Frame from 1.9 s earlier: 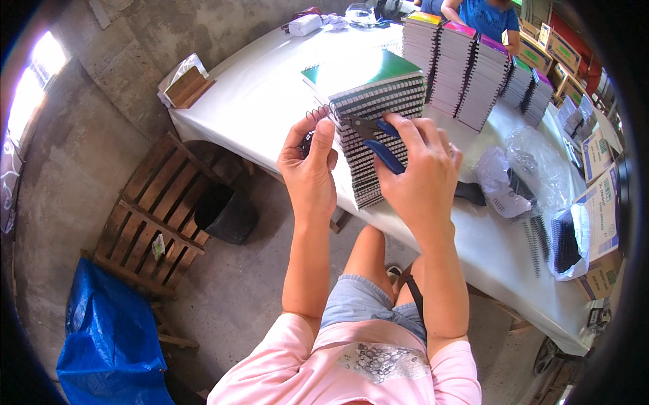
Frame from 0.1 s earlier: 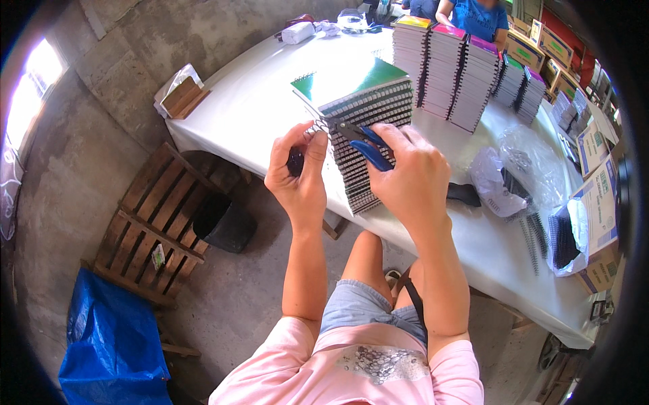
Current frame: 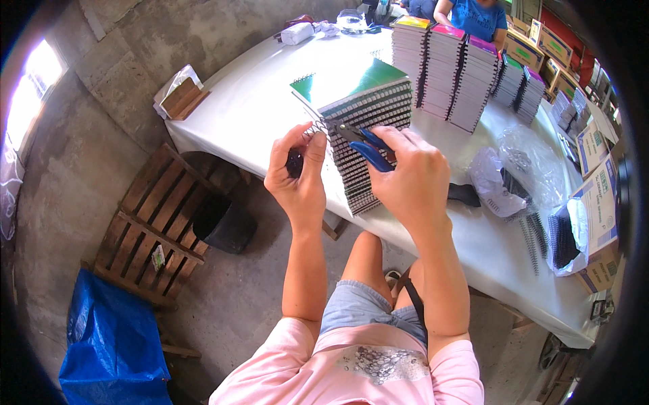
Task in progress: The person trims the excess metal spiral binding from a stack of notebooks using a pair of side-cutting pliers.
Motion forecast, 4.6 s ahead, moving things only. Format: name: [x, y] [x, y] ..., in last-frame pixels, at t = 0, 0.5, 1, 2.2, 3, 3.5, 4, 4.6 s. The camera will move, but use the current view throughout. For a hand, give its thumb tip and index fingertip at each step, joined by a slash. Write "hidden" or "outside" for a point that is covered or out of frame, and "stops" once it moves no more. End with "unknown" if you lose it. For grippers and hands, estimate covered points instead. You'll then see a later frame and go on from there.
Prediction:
blue-handled cutting pliers: [365, 143] [368, 99] [434, 106] [509, 269] [374, 149] [361, 154] [369, 166] [354, 178]
bunch of black spiral wire offcuts: [296, 160] [295, 163] [344, 216] hidden hidden hidden hidden hidden
left hand: [318, 137]/[307, 123] [315, 139]/[303, 126] [332, 200]/[339, 185] [537, 227]/[554, 198] [313, 97]/[343, 88] [307, 98]/[339, 90] stops
right hand: [371, 157]/[376, 131] [371, 114]/[373, 85] [416, 118]/[436, 92] [502, 281]/[516, 253] [367, 173]/[367, 136] [357, 174]/[354, 140] [360, 184]/[361, 146] [361, 177]/[344, 164]

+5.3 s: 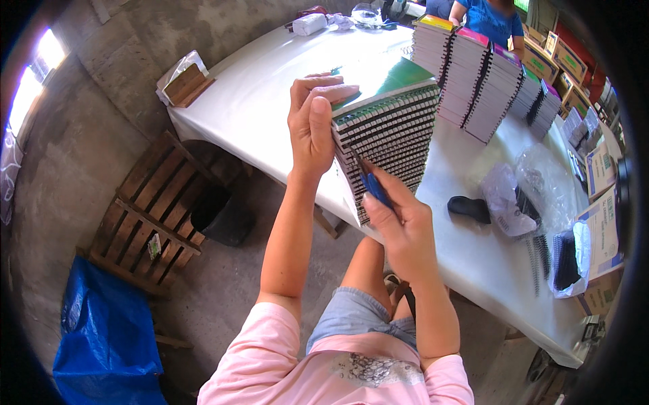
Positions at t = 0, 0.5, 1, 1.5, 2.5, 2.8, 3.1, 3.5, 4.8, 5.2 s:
blue-handled cutting pliers: [373, 184] [379, 189] [375, 193] [368, 197] [365, 209] [373, 202] [369, 198] [371, 205] [372, 215] [368, 215]
left hand: [320, 97]/[353, 90] [320, 97]/[352, 90] [321, 96]/[353, 89] [316, 98]/[350, 90] [312, 97]/[348, 89] [310, 96]/[348, 88] [308, 94]/[346, 87] [307, 94]/[341, 84] [309, 97]/[340, 83] [303, 95]/[344, 84]
right hand: [370, 200]/[367, 168] [373, 205]/[382, 166] [371, 205]/[364, 184] [363, 212]/[365, 180] [370, 208]/[360, 189] [366, 213]/[376, 178] [363, 212]/[369, 178] [365, 212]/[366, 188] [364, 220]/[361, 203] [362, 222]/[369, 197]

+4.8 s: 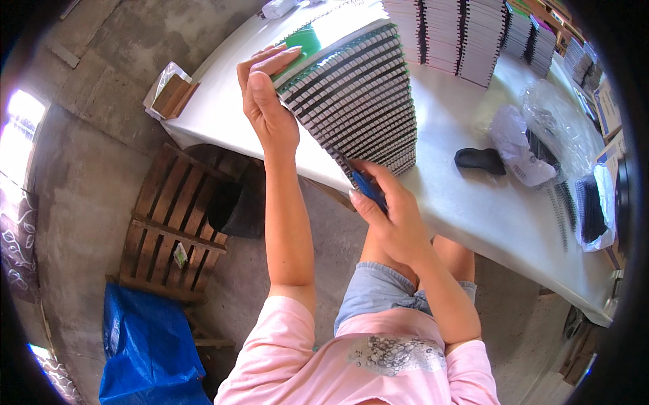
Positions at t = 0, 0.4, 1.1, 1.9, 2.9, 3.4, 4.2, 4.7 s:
blue-handled cutting pliers: [365, 185] [361, 187] [366, 180] [366, 186] [368, 193] [375, 197] [365, 210] [373, 195]
right hand: [356, 193]/[352, 175] [356, 195]/[358, 167] [363, 194]/[363, 162] [365, 200]/[366, 168] [360, 203]/[361, 174] [370, 208]/[375, 177] [359, 210]/[361, 182] [368, 207]/[369, 177]

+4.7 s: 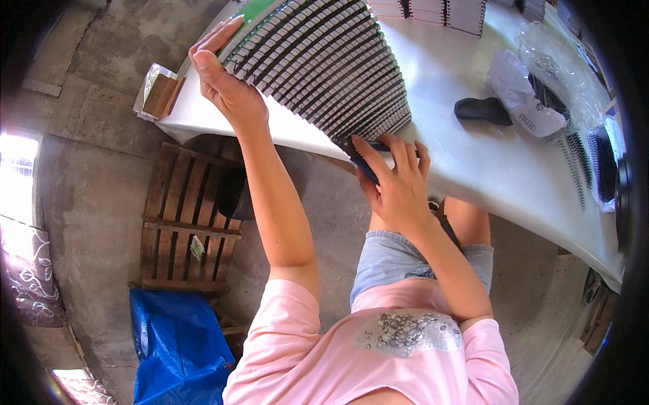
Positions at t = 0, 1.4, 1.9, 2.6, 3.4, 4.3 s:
blue-handled cutting pliers: [367, 159] [361, 168] [369, 164] [368, 171] [370, 168] [373, 172]
right hand: [364, 173]/[359, 140] [356, 183]/[354, 149] [369, 179]/[364, 149] [365, 178]/[363, 150] [372, 181]/[364, 151] [371, 184]/[369, 156]

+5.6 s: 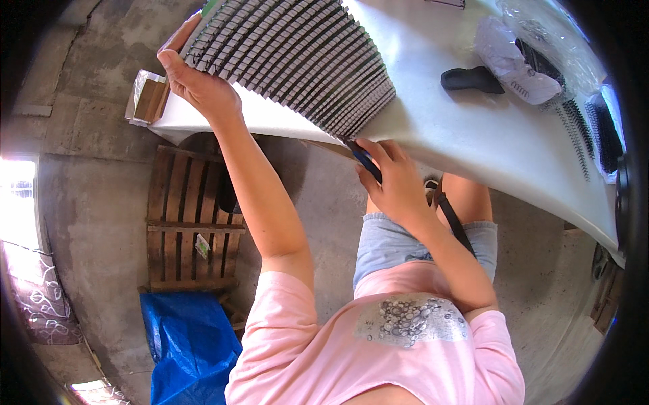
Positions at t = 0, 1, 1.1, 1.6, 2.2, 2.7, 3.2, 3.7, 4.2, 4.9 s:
blue-handled cutting pliers: [364, 159] [367, 158] [367, 158] [368, 165] [369, 157] [370, 165] [371, 162] [470, 135] [500, 119] [500, 119]
stack of green spiral notebooks: [302, 51] [302, 55] [302, 55] [302, 58] [304, 57] [302, 63] [306, 58] [287, 50] [336, 47] [381, 30]
left hand: [154, 63]/[190, 24] [154, 59]/[192, 22] [154, 59]/[191, 22] [153, 63]/[189, 23] [154, 61]/[190, 23] [152, 62]/[190, 24] [156, 58]/[192, 19] [147, 84]/[156, 21] [281, 64]/[309, 61] [319, 98]/[338, 90]
right hand: [357, 170]/[357, 145] [369, 170]/[368, 142] [369, 170]/[368, 141] [364, 167]/[361, 152] [371, 168]/[367, 144] [373, 175]/[374, 151] [370, 168]/[370, 148] [463, 145]/[470, 119] [458, 119]/[450, 95] [404, 57]/[388, 58]

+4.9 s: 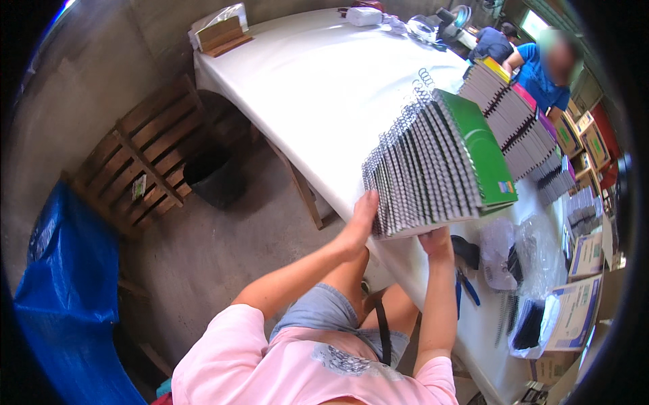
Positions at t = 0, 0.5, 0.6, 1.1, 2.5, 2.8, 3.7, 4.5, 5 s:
blue-handled cutting pliers: [462, 286] [462, 286] [462, 286] [462, 286] [462, 286] [462, 286] [462, 286] [462, 288] [379, 265]
stack of green spiral notebooks: [436, 170] [435, 177] [437, 177] [425, 175] [404, 163] [410, 163] [375, 156] [392, 161] [392, 161]
left hand: [373, 190]/[378, 188] [385, 228]/[352, 198] [369, 221]/[337, 172] [352, 221]/[352, 205] [334, 145]/[338, 115] [327, 133]/[335, 112] [317, 159]/[336, 157] [348, 231]/[340, 219] [350, 224]/[344, 218]
right hand: [437, 204]/[425, 193] [461, 200]/[447, 184] [455, 210]/[448, 196] [389, 244]/[403, 219] [485, 183]/[459, 152] [519, 206]/[499, 138] [461, 183]/[440, 157] [452, 290]/[471, 280] [366, 270]/[383, 252]

